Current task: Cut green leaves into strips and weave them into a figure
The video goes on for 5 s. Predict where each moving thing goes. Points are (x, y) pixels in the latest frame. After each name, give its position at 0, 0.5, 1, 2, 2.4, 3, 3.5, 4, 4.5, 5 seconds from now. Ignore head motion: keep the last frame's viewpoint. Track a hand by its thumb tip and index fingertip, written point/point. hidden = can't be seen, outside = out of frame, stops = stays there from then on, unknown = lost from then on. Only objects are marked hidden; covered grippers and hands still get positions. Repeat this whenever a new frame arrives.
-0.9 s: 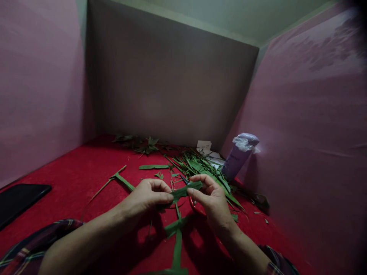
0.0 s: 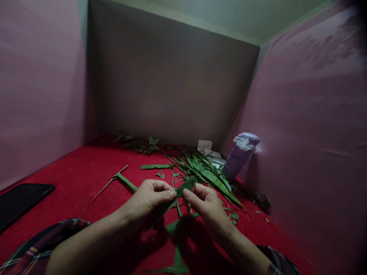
short wide green leaf strip: (178, 193) (179, 193) (179, 194) (107, 148) (107, 150) (143, 163) (160, 187) (160, 191) (156, 184) (156, 191)
woven leaf figure with long stem: (119, 175) (119, 175) (119, 175) (105, 174) (112, 174) (154, 171) (164, 189) (164, 192) (166, 185) (163, 188)
left hand: (179, 191)/(172, 198) (179, 193)/(173, 199) (179, 192)/(173, 201) (111, 145)/(110, 149) (110, 147)/(108, 151) (144, 161)/(144, 167) (161, 186)/(163, 190) (163, 188)/(163, 193) (158, 182)/(161, 184) (162, 186)/(160, 193)
right hand: (184, 189)/(186, 200) (183, 190)/(185, 200) (184, 190)/(186, 200) (125, 182)/(131, 189) (124, 180)/(128, 181) (165, 183)/(172, 186) (169, 194)/(171, 198) (167, 195)/(174, 206) (171, 190)/(173, 200) (170, 189)/(174, 199)

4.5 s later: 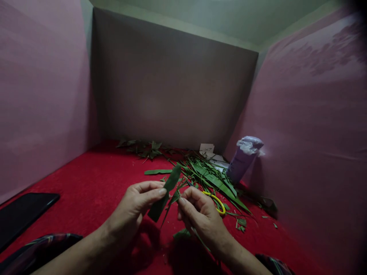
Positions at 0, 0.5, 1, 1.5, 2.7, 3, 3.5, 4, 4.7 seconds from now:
short wide green leaf strip: (165, 192) (165, 199) (170, 201) (169, 202) (171, 211) (173, 206) stops
woven leaf figure with long stem: (177, 195) (174, 198) (173, 204) (175, 204) (170, 214) stops
left hand: (167, 190)/(169, 192) (171, 194)/(168, 201) (174, 199)/(170, 206) (172, 198)/(168, 205) (173, 210)/(168, 212) (171, 207)/(169, 210) (174, 207)/(170, 213) (173, 199)/(174, 215) (177, 208)/(173, 217)
right hand: (180, 198)/(182, 208) (179, 198)/(183, 207) (178, 202)/(183, 211) (181, 201)/(187, 210) (175, 208)/(176, 213) (180, 203)/(179, 207) (178, 204)/(178, 209) stops

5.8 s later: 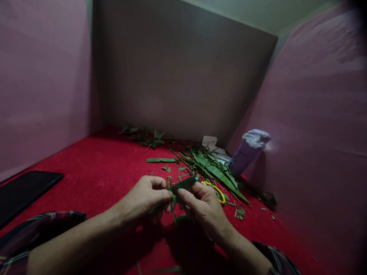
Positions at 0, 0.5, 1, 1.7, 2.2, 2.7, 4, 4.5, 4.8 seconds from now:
short wide green leaf strip: (174, 190) (177, 189) (176, 191) (166, 203) (168, 201) (170, 195) (172, 192) stops
woven leaf figure with long stem: (174, 198) (175, 197) (174, 197) (170, 200) (176, 197) (176, 193) (174, 190) (178, 192) (178, 189)
left hand: (175, 194)/(170, 201) (177, 190)/(168, 200) (177, 189)/(169, 198) (178, 185)/(171, 201) (179, 191)/(175, 203) (180, 200)/(175, 207) (174, 192)/(166, 207) (176, 196)/(174, 191) (174, 196)/(175, 195)
right hand: (178, 189)/(180, 201) (182, 190)/(179, 197) (182, 195)/(178, 201) (178, 204)/(173, 197) (181, 191)/(179, 201) (178, 194)/(182, 204) (175, 197)/(177, 202) (180, 189)/(183, 200) (181, 190)/(182, 200)

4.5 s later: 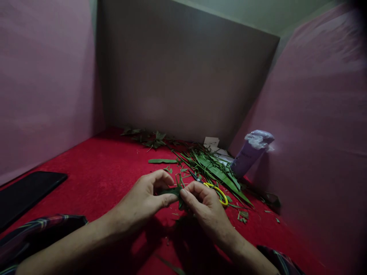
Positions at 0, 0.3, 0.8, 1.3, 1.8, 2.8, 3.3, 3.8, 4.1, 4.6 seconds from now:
woven leaf figure with long stem: (180, 193) (180, 190) (180, 190) (180, 190) (177, 193) (177, 191) (175, 193) (176, 191) stops
left hand: (178, 197)/(176, 192) (176, 197)/(176, 196) (177, 195)/(177, 201) (177, 195)/(172, 197) (180, 196)/(177, 203) (178, 191)/(174, 197) (179, 197)/(172, 203) (180, 193)/(172, 202) (177, 187)/(167, 196) (173, 185)/(165, 195)
right hand: (181, 190)/(185, 201) (183, 191)/(184, 201) (182, 192)/(183, 203) (183, 190)/(183, 201) (181, 193)/(181, 205) (178, 196)/(180, 206) (178, 196)/(180, 205) (180, 193)/(180, 203) (187, 186)/(182, 190) (184, 194)/(180, 195)

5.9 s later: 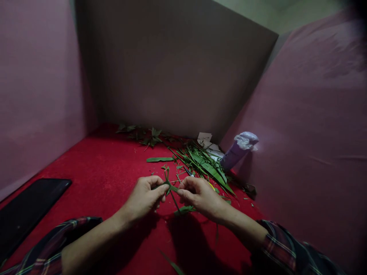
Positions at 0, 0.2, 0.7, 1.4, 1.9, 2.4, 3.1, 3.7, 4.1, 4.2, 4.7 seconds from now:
short wide green leaf strip: (167, 186) (167, 186) (164, 187) (159, 185) (158, 180) (157, 179) (155, 178) (155, 182) (156, 186) stops
woven leaf figure with long stem: (171, 188) (171, 188) (169, 187) (165, 184) (162, 179) (163, 179) (161, 180) (161, 182) (163, 187) stops
left hand: (171, 185)/(165, 194) (171, 186)/(166, 195) (170, 186)/(166, 197) (165, 186)/(166, 194) (165, 183)/(159, 188) (165, 180)/(160, 189) (163, 179)/(156, 187) (163, 187)/(156, 190) (162, 192)/(160, 195) stops
right hand: (179, 192)/(181, 196) (176, 190)/(177, 196) (170, 187)/(173, 192) (168, 183)/(170, 189) (164, 179)/(168, 184) (164, 177)/(167, 184) (169, 187)/(161, 180) (167, 188)/(164, 191) (167, 187)/(168, 191) (167, 187)/(168, 191) (170, 186)/(165, 192)

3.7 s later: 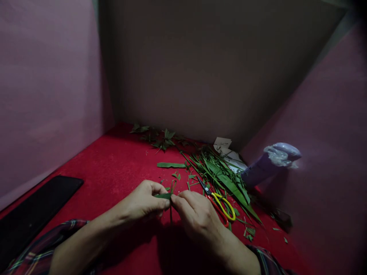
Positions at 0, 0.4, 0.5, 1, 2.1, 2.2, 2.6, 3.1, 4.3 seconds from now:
woven leaf figure with long stem: (170, 197) (172, 202) (172, 202) (171, 205) (170, 203) (170, 202) (170, 201) (169, 197) (174, 196)
left hand: (172, 204)/(164, 207) (170, 209)/(168, 212) (170, 209)/(167, 211) (170, 211)/(165, 213) (172, 207)/(164, 210) (171, 206)/(163, 208) (170, 202)/(163, 206) (171, 199)/(160, 203) (172, 196)/(160, 204)
right hand: (176, 206)/(173, 208) (176, 203)/(177, 208) (176, 203)/(177, 208) (180, 204)/(173, 210) (179, 209)/(172, 208) (179, 209)/(172, 203) (183, 209)/(178, 199) (199, 202)/(200, 209) (184, 200)/(179, 197)

